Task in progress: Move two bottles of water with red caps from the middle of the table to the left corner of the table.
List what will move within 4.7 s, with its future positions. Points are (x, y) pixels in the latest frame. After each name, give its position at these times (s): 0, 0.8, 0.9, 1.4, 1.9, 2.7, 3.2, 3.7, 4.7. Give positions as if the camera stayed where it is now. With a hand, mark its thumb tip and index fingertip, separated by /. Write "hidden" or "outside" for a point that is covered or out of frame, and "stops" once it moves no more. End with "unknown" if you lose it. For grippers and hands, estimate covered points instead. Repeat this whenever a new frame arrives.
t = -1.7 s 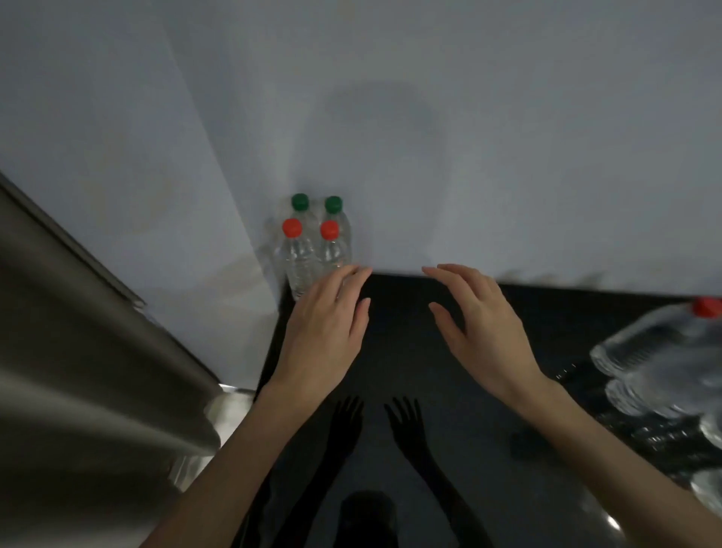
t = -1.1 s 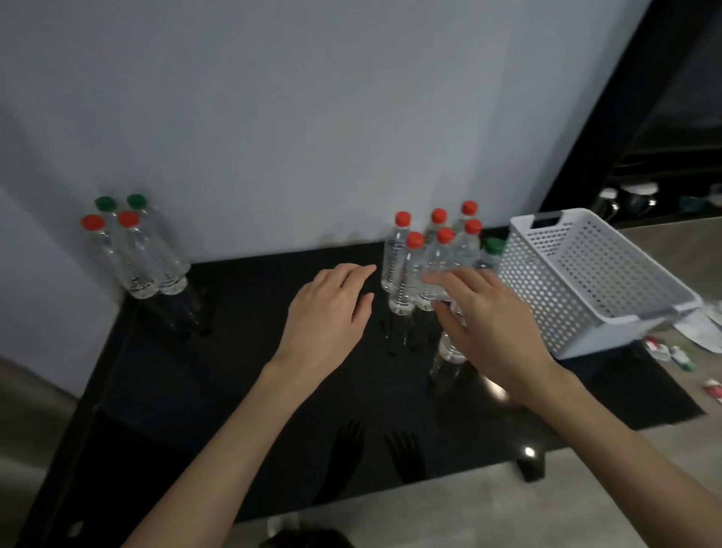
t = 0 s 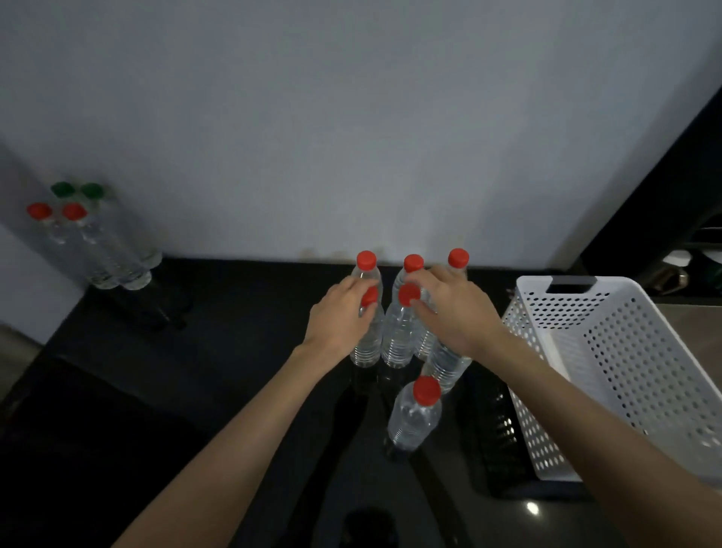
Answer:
red-capped water bottle: (367, 330) (336, 369) (312, 393) (122, 481) outside (73, 314) (135, 257) (137, 252) (135, 250)
red-capped water bottle: (400, 328) (395, 342) (378, 346) (198, 439) (13, 488) (118, 295) (158, 255) (157, 248) (164, 252)
left hand: (375, 303)/(376, 275) (350, 357)/(331, 343) (326, 370)/(305, 356) (74, 487)/(40, 475) outside (30, 290)/(17, 281) (112, 230)/(103, 222) (115, 226)/(115, 208) outside
right hand: (411, 299)/(406, 279) (376, 321)/(381, 304) (356, 321)/(360, 301) (146, 418)/(169, 377) outside (84, 271)/(94, 261) (132, 229)/(143, 222) (129, 222)/(138, 213) (61, 272)/(66, 230)

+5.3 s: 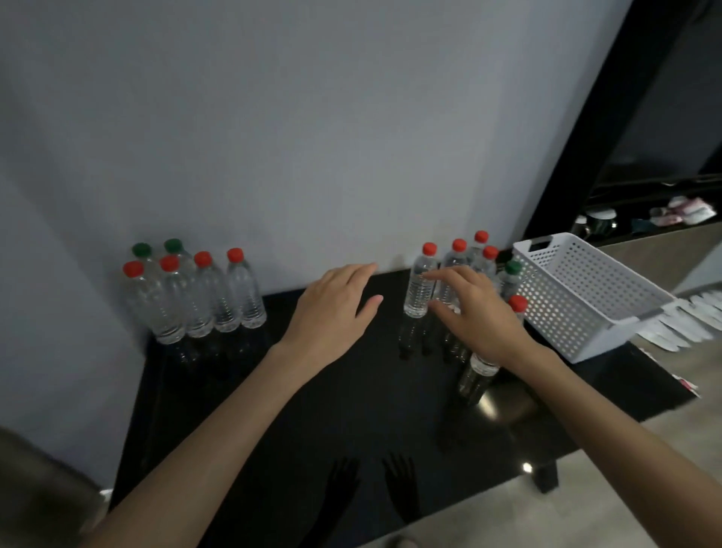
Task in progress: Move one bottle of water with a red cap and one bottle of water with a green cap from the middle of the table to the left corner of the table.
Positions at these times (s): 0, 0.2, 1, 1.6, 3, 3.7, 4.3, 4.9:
red-capped water bottle: (421, 280) (421, 280) (422, 282) (385, 296) (217, 323) (218, 323) (224, 323) (277, 271)
green-capped water bottle: (505, 285) (505, 285) (504, 293) (446, 288) (211, 248) (213, 256) stops
left hand: (382, 290)/(376, 253) (438, 279)/(433, 245) (437, 258)/(430, 243) (399, 261)/(388, 258) (214, 292)/(202, 287) (211, 298)/(202, 292) (217, 336)/(214, 327) (246, 305)/(237, 305)
right hand: (429, 301)/(426, 272) (481, 282)/(478, 257) (496, 273)/(498, 261) (432, 267)/(437, 257) (197, 238)/(204, 227) (216, 236)/(204, 229) (209, 302)/(204, 293) (260, 245)/(263, 237)

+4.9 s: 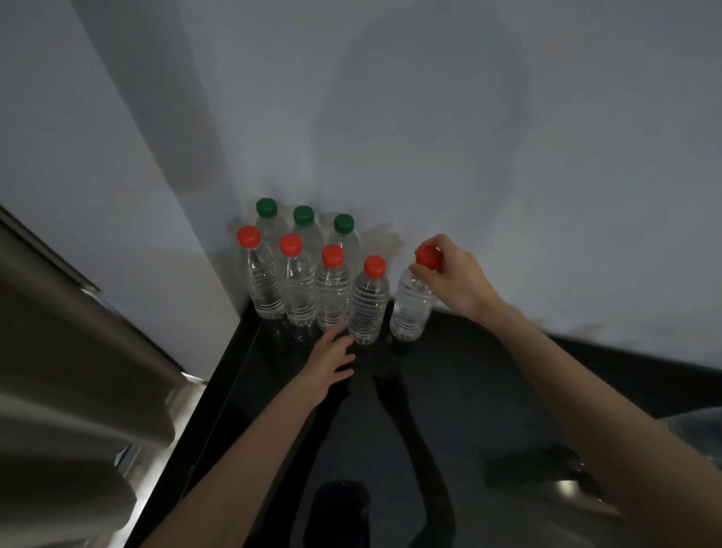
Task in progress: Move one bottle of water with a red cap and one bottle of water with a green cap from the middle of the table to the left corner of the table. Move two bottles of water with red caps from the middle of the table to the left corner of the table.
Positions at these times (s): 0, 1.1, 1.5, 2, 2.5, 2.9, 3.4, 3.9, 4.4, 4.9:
red-capped water bottle: (415, 295) (374, 251) stops
red-capped water bottle: outside outside outside outside outside outside outside outside (635, 483) (461, 324)
red-capped water bottle: outside outside outside outside outside outside outside outside (490, 434) (389, 352)
left hand: (357, 333)/(347, 318) (358, 314)/(359, 312) (340, 305)/(340, 301) (367, 343)/(365, 313) (679, 465)/(666, 399) outside outside outside (540, 440)/(527, 426) (408, 336)/(396, 328)
right hand: (412, 265)/(419, 250) (370, 261)/(363, 248) (370, 275)/(366, 251) (422, 290)/(412, 252) outside outside outside outside (636, 446)/(650, 431) (460, 300)/(468, 290)

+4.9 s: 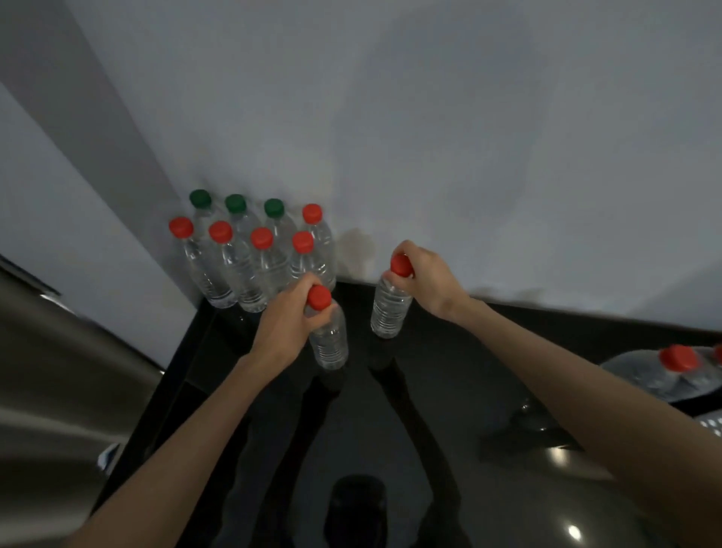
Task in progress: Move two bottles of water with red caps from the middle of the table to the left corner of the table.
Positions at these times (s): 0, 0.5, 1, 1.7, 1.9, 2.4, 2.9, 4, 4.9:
red-capped water bottle: (391, 297) (347, 255) (354, 241) stops
red-capped water bottle: (327, 329) (326, 327) (329, 329) (346, 307) (349, 288) (350, 284) stops
red-capped water bottle: (643, 373) (643, 373) (643, 373) (643, 373) (643, 373) (643, 373) (643, 373) (638, 392) (393, 379)
red-capped water bottle: (697, 373) (697, 373) (697, 373) (697, 373) (697, 373) (697, 373) (697, 373) (716, 397) (490, 364)
left hand: (336, 311)/(322, 304) (335, 311)/(321, 296) (328, 326)/(316, 305) (337, 343)/(335, 333) (347, 329)/(345, 309) (345, 323)/(339, 299) (423, 336)/(435, 319) (698, 375)/(687, 348) (407, 376)/(408, 357)
right hand: (387, 274)/(395, 264) (340, 233)/(347, 221) (347, 243)/(348, 220) (337, 287)/(338, 271) (341, 269)/(342, 255) (349, 263)/(341, 238) (504, 329)/(493, 297) outside (483, 328)/(482, 317)

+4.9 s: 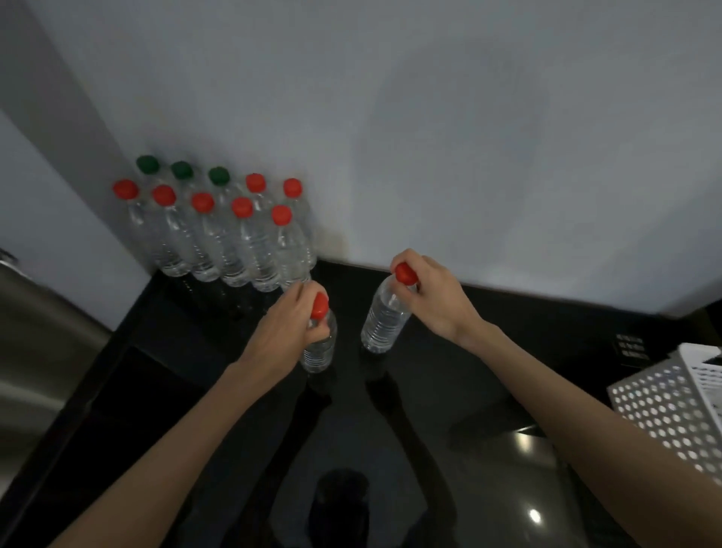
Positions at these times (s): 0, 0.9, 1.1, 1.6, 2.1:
red-capped water bottle: (319, 334) (250, 290) (254, 296) (244, 307) (290, 273)
red-capped water bottle: (388, 310) (302, 222) stops
left hand: (323, 326)/(325, 308) (275, 289)/(271, 265) (277, 297)/(270, 268) (261, 334)/(261, 316) (302, 301)/(303, 287)
right hand: (393, 283)/(393, 273) (318, 205)/(319, 190) (324, 211)/(326, 182) (255, 297)/(247, 274) (298, 262)/(296, 248)

